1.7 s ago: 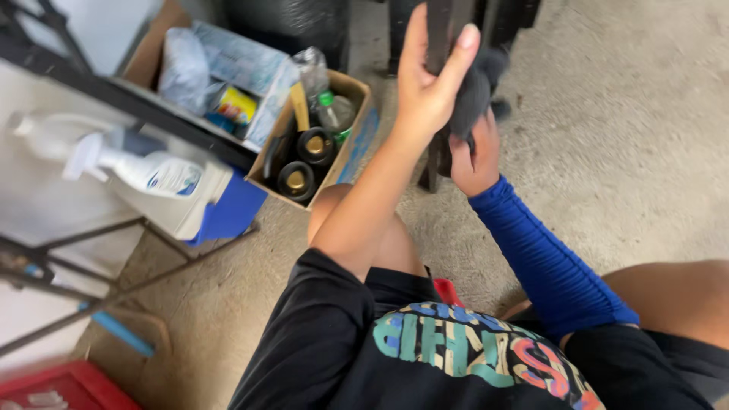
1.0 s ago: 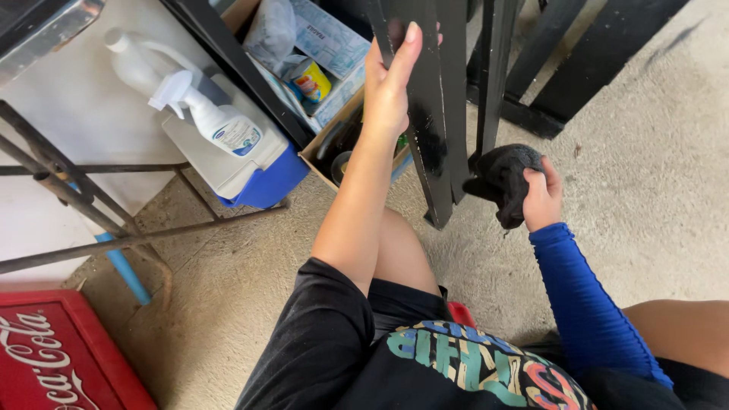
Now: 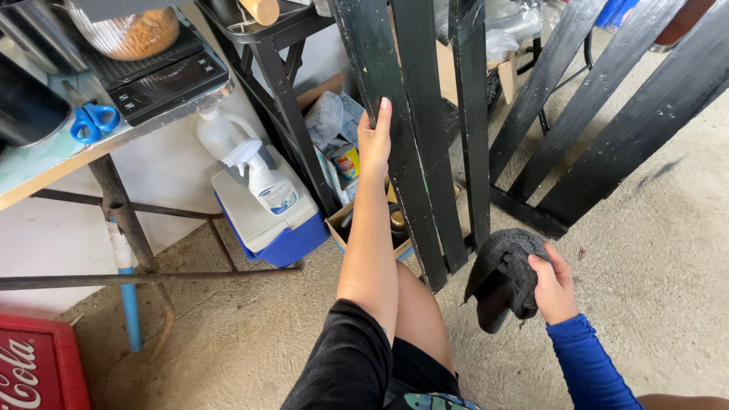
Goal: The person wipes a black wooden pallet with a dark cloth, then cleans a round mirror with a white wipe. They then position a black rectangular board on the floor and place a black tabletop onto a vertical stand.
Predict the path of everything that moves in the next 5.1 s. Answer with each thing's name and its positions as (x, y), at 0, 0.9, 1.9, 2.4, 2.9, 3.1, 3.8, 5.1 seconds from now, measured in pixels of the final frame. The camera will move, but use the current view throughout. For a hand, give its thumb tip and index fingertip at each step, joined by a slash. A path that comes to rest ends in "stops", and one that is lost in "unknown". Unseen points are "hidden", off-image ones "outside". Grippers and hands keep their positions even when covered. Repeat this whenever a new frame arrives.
dark gray cloth: (506, 273) (604, 218) (562, 248) (573, 236) (573, 228) (611, 240) (582, 224) (221, 227)
left hand: (384, 101)/(388, 96) (566, 232)/(573, 210) (536, 170)/(545, 222) (535, 204)/(537, 196) (506, 185)/(513, 175) (516, 180)/(523, 179) (578, 212)/(580, 190) (228, 220)/(191, 218)
right hand: (536, 260)/(542, 244) (626, 222)/(636, 193) (647, 219)/(592, 216) (631, 240)/(624, 232) (663, 243)/(678, 236) (691, 241)/(702, 241) (636, 230)/(651, 201) (508, 237)/(505, 212)

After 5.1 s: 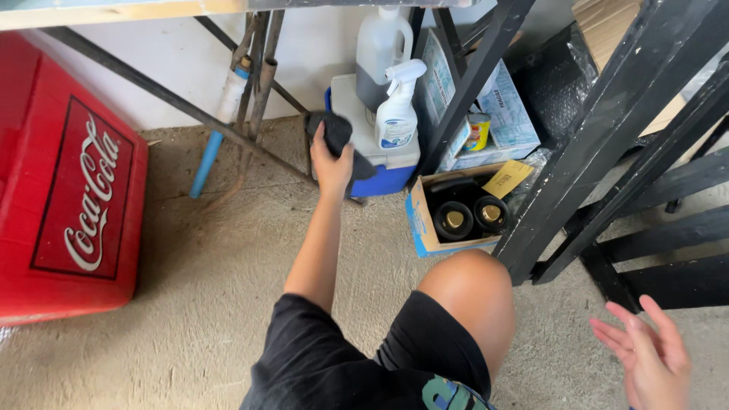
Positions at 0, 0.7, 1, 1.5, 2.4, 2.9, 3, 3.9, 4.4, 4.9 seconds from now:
dark gray cloth: (337, 141) (350, 132) (350, 132) (350, 132) hidden hidden hidden hidden hidden hidden
left hand: (351, 140)/(319, 119) (405, 160)/(385, 134) (555, 169)/(543, 118) outside (703, 329)/(684, 339) outside outside outside (658, 354)/(636, 349) (577, 377)/(579, 352)
right hand: (636, 322)/(644, 294) (663, 370)/(698, 347) (690, 396)/outside outside outside outside outside outside outside outside

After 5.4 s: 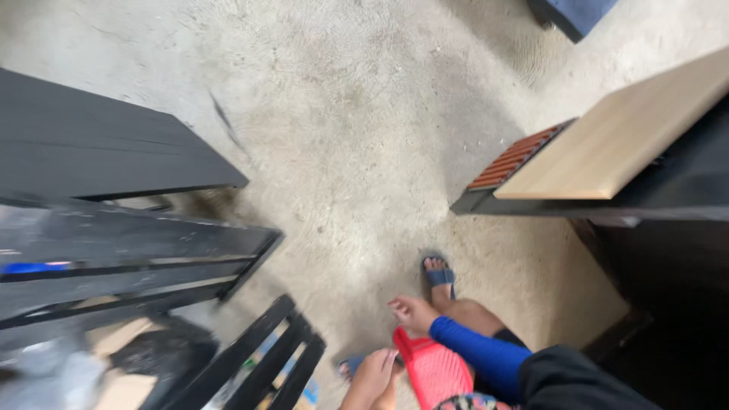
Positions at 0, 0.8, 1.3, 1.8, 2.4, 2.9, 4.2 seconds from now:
left hand: (392, 348)/(392, 352) (695, 185)/(679, 163) outside outside outside outside outside

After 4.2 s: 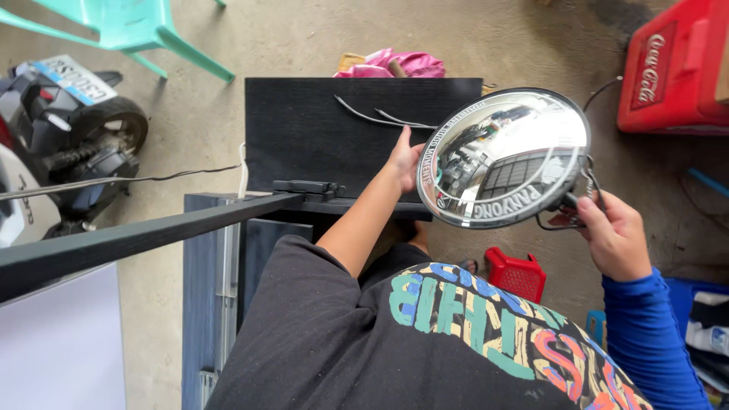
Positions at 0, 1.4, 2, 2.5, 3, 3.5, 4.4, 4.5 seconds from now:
round mirror with lettering: (503, 157) outside outside outside outside outside outside outside
left hand: (407, 121)/(444, 143) outside outside outside outside outside outside outside
right hand: (584, 203)/(576, 212) outside outside outside outside outside outside outside

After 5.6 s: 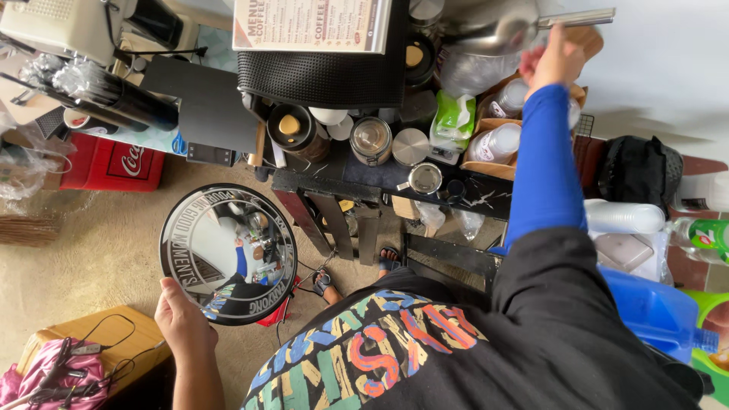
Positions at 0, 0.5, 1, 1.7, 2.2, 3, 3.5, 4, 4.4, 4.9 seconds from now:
round mirror with lettering: (228, 254) (228, 253) (211, 271) (184, 289) (188, 283) (126, 312) (70, 355) (21, 394) (3, 406) outside
metal scoop: (507, 30) (490, 35) (490, 35) (490, 35) hidden hidden hidden hidden hidden hidden
white wipe: hidden (461, 105) (460, 105) (460, 106) (457, 70) (90, 349) (46, 369) outside outside outside
green wet wipes pack: (452, 123) (452, 123) (447, 130) (443, 135) (455, 119) (455, 119) hidden hidden hidden hidden
left hand: (164, 281)/(190, 292) (168, 283)/(196, 284) (159, 293)/(176, 285) (126, 313)/(148, 306) (131, 312)/(155, 309) (79, 349)/(100, 337) (25, 398)/(51, 380) outside outside outside
right hand: (553, 20)/(544, 33) (472, 73)/(473, 67) unknown

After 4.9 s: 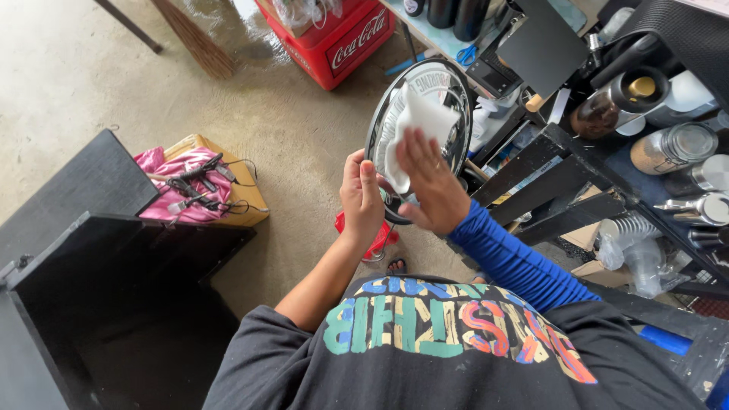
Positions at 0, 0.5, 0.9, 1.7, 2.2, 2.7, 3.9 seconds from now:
round mirror with lettering: (419, 139) (438, 156) (444, 159) (421, 156) (405, 147) (421, 157) (422, 158)
white wipe: (421, 125) (459, 85) (485, 77) (400, 156) (409, 201) (421, 131) (427, 153)
left hand: (367, 165)/(375, 155) (386, 177)/(392, 163) (391, 181)/(395, 167) (368, 174)/(379, 169) (350, 168)/(364, 165) (357, 171)/(369, 170) (364, 172)/(375, 166)
right hand: (401, 206)/(405, 146) (431, 164)/(438, 100) (462, 132)/(467, 85) (396, 218)/(380, 184) (412, 242)/(394, 227) (411, 190)/(404, 149) (422, 191)/(408, 172)

